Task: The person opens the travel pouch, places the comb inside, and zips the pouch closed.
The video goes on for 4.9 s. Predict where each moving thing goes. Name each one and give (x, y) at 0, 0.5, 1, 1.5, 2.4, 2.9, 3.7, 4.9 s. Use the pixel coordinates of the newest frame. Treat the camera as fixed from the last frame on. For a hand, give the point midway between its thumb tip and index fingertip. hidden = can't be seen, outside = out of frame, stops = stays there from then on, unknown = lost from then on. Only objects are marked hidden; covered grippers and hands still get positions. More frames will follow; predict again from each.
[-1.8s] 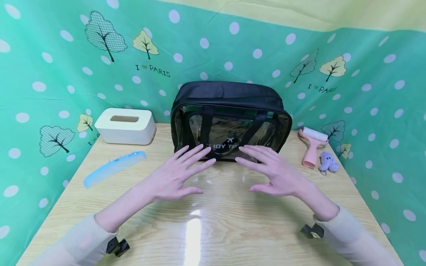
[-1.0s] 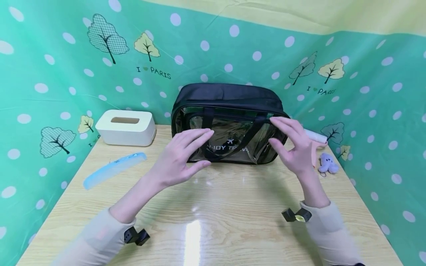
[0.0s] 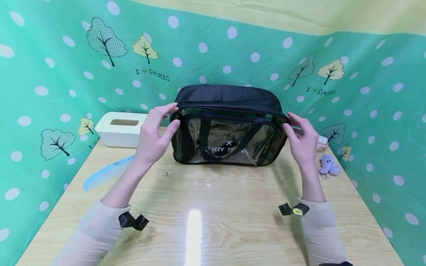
left hand: (174, 112) (162, 103) (164, 111) (168, 118) (164, 122) (162, 116) (167, 104) (178, 95)

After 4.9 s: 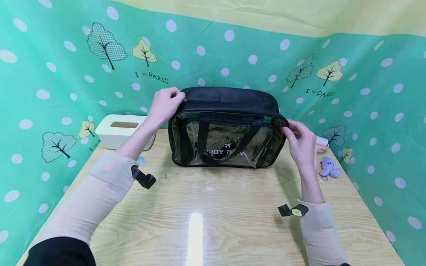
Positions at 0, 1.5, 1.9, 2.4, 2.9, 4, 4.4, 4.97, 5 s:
left hand: (176, 97) (199, 90) (207, 90) (213, 89) (223, 89) (241, 91) (250, 89) (260, 90) (261, 90)

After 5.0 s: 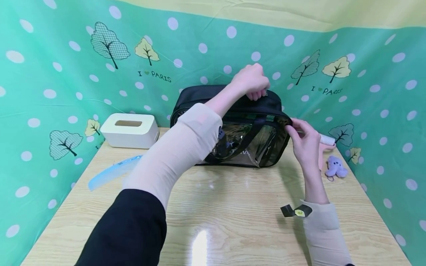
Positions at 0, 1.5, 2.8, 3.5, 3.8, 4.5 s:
light blue comb: (116, 171) (116, 171) (116, 171) (116, 171) (108, 166) (103, 169)
left hand: (264, 87) (254, 82) (139, 124) (122, 157) (119, 165) (115, 168)
right hand: (286, 121) (286, 121) (286, 122) (286, 121) (287, 122) (290, 100)

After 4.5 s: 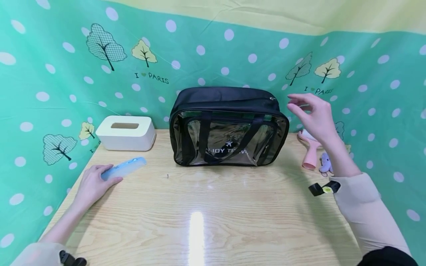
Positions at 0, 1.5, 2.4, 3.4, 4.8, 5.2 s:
light blue comb: (120, 170) (120, 156) (141, 109) (209, 88) (233, 140) (233, 140)
left hand: (112, 172) (111, 160) (133, 112) (201, 87) (221, 93) (219, 93)
right hand: (287, 100) (251, 98) stops

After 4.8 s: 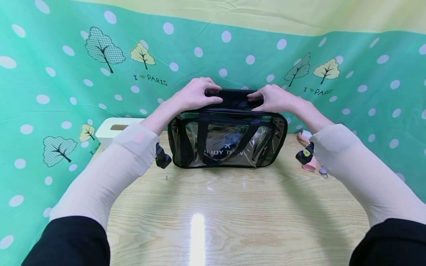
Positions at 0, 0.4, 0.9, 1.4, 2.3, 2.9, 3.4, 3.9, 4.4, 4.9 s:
left hand: (219, 95) (217, 94) (217, 91) (224, 89) (259, 94) (260, 105) (258, 105) (260, 102) (264, 98) (262, 95)
right hand: (247, 103) (247, 100) (268, 86) (281, 100) (282, 118) stops

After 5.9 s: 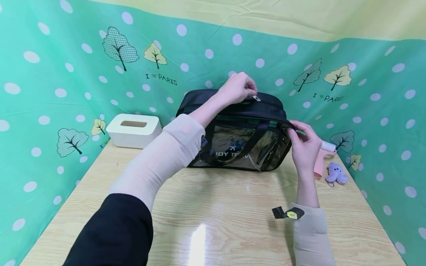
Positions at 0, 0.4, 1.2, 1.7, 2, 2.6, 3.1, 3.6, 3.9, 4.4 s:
left hand: (255, 91) (249, 90) (227, 89) (213, 89) (209, 90) (198, 91) (187, 93) (179, 97) (174, 100) (170, 108)

